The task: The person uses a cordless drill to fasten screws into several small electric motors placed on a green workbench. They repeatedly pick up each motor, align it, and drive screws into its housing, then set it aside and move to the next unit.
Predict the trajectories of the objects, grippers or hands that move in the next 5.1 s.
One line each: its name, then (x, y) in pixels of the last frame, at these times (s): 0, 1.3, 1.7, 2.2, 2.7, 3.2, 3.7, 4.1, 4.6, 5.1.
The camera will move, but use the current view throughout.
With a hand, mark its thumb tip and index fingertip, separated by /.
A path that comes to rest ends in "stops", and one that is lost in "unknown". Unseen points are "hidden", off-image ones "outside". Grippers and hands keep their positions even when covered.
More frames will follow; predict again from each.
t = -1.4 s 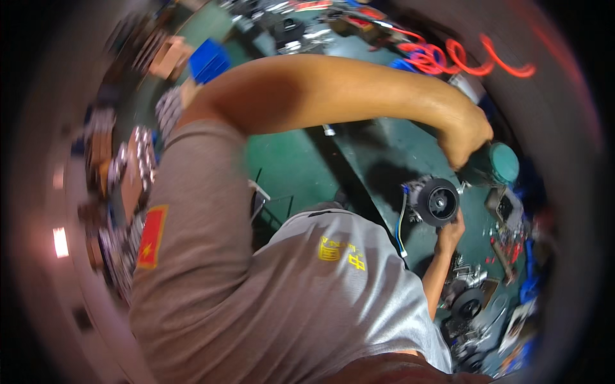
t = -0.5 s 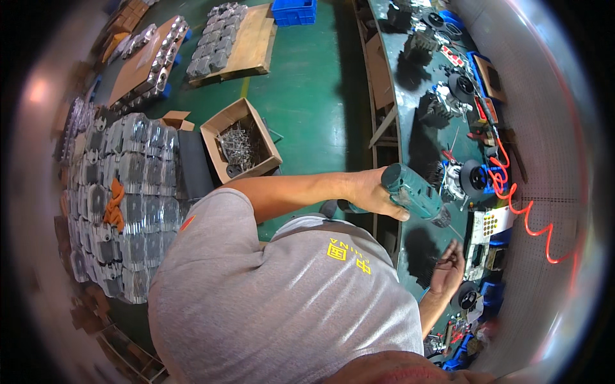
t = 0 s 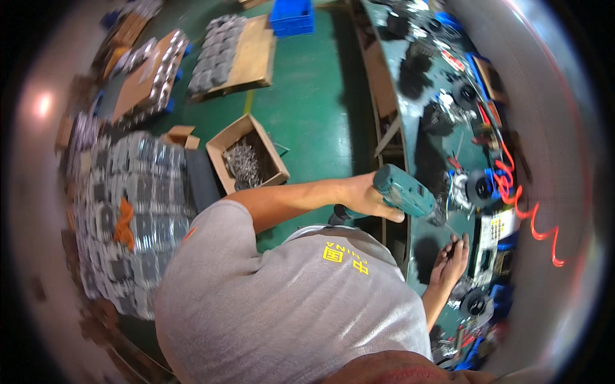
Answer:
teal cordless drill: (406, 194) (506, 155) (514, 179) (507, 183) (507, 183) (503, 185) (502, 119) (442, 73) (432, 78) (437, 82)
left hand: (401, 222)/(413, 208) (496, 169)/(497, 163) (503, 181)/(509, 178) (498, 180)/(504, 177) (498, 182)/(505, 179) (496, 183)/(502, 178) (491, 129)/(499, 129) (431, 83)/(437, 84) (421, 90)/(426, 90) (427, 94)/(431, 94)
right hand: (462, 241)/(463, 233) (473, 223)/(473, 217) (465, 208)/(467, 200) (459, 204)/(463, 203) (454, 198)/(461, 200) (454, 198)/(461, 199) (441, 230)/(441, 226) (429, 185)/(427, 182) (450, 169)/(445, 163) (454, 171)/(448, 166)

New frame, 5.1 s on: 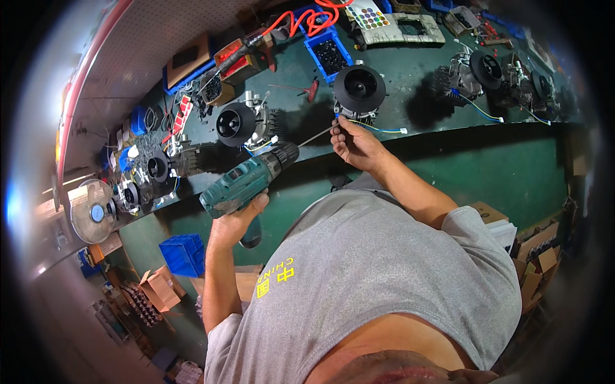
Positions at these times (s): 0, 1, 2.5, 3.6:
teal cordless drill: (242, 184) (263, 142) (284, 98) (280, 145)
left hand: (267, 199)/(261, 186) (273, 162)/(262, 143) (284, 133)/(286, 105) (307, 169)/(303, 151)
right hand: (341, 116)/(336, 124) (360, 128)/(361, 127) (402, 120)/(398, 108) (408, 107)/(407, 101)

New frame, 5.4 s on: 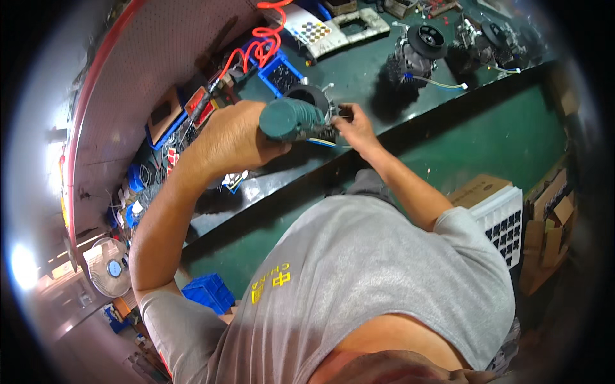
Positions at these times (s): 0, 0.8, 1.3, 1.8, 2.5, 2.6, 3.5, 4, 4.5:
teal cordless drill: (291, 119) (299, 115) (289, 111) (248, 158) (373, 37) (397, 32) (353, 109) (269, 239) (256, 272)
small cardboard box of screws: hidden (470, 29) (470, 29) (470, 29) (470, 29) (473, 32) outside (350, 17) (357, 85)
left hand: (280, 151)/(281, 130) (286, 140)/(280, 126) (282, 147)/(285, 120) (266, 178)/(260, 157) (407, 55)/(386, 50) (426, 48)/(404, 45) (384, 98)/(363, 87) (293, 224)/(283, 208) (275, 258)/(268, 245)
right hand: (334, 120)/(336, 109) (324, 123)/(327, 101) (321, 120)/(325, 97) (416, 114)/(408, 107) (491, 44)/(493, 46) (482, 43)/(487, 48) outside outside (373, 70)/(371, 64)

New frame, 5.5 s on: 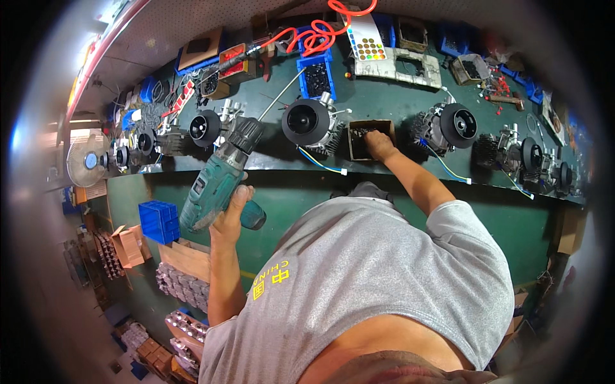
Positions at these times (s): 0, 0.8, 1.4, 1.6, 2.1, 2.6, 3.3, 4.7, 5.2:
teal cordless drill: (217, 184) (235, 164) (220, 169) (211, 168) (216, 143) (216, 131) (250, 87) (229, 146) (201, 210)
left hand: (241, 187)/(239, 174) (257, 174)/(255, 163) (238, 180)/(237, 168) (231, 175)/(228, 163) (228, 154)/(228, 142) (223, 145)/(225, 131) (245, 105)/(243, 91) (246, 151)/(237, 138) (216, 212)/(210, 206)
right hand: (372, 144)/(370, 142) (344, 89)/(341, 85) (318, 90)/(316, 89) (299, 87)/(300, 87) (291, 84)/(298, 94) (300, 85)/(304, 98) (317, 102)/(317, 108) (365, 135)/(367, 125) (376, 146)/(376, 142)

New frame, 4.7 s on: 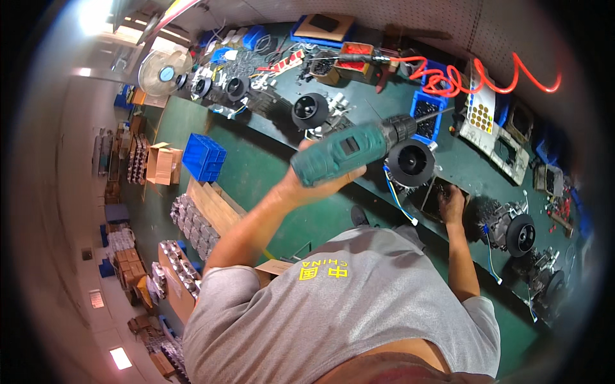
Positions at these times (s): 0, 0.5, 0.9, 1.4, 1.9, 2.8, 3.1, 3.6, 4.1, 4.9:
teal cordless drill: (346, 154) (274, 187) (251, 182) (260, 170) (272, 145) (244, 121) (248, 117) (257, 108) (256, 92) (291, 59)
handful of small black screws: hidden hidden hidden hidden (450, 211) (344, 132) (353, 128) (359, 124) (354, 115) (351, 120)
left hand: (360, 169)/(357, 151) (289, 198)/(286, 189) (265, 193)/(265, 182) (276, 182)/(275, 171) (288, 160)/(288, 150) (251, 137)/(257, 127) (255, 135)/(260, 124) (262, 125)/(267, 115) (261, 108)/(268, 98) (280, 77)/(291, 68)
right hand: (441, 193)/(447, 185) (441, 204)/(443, 200) (437, 212)/(454, 198) (440, 201)/(442, 196) (467, 202)/(462, 200) (349, 131)/(349, 125) (357, 118)/(355, 114) (364, 112)/(360, 109) (361, 106)/(356, 109) (349, 120)/(346, 115)

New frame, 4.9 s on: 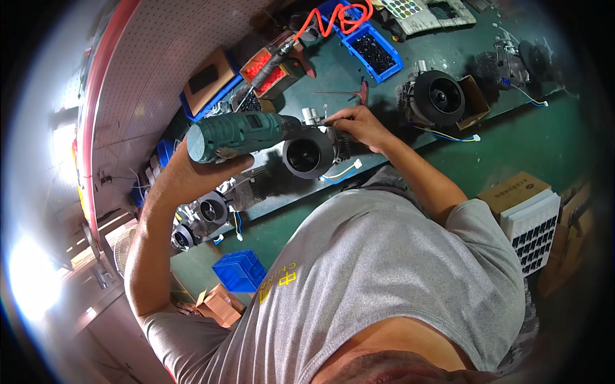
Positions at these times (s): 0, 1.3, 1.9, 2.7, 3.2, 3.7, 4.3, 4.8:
teal cordless drill: (238, 135) (268, 147) (268, 145) (197, 232) (223, 254) (231, 251) (235, 249) (236, 247)
handful of small black screws: (336, 123) (337, 127) (339, 126) (371, 163) (321, 197) (314, 192) stops
left hand: (251, 165)/(248, 144) (266, 172)/(254, 150) (270, 170)/(263, 149) (224, 236)/(214, 218) (241, 264)/(234, 252) (248, 259)/(242, 249) (253, 258)/(248, 246) (254, 258)/(249, 246)
right hand: (335, 126)/(327, 124) (328, 139)/(325, 125) (330, 138)/(326, 123) (365, 156)/(363, 152) (315, 188)/(316, 186) (310, 186)/(308, 182) (309, 181)/(307, 179) (307, 178)/(305, 178)

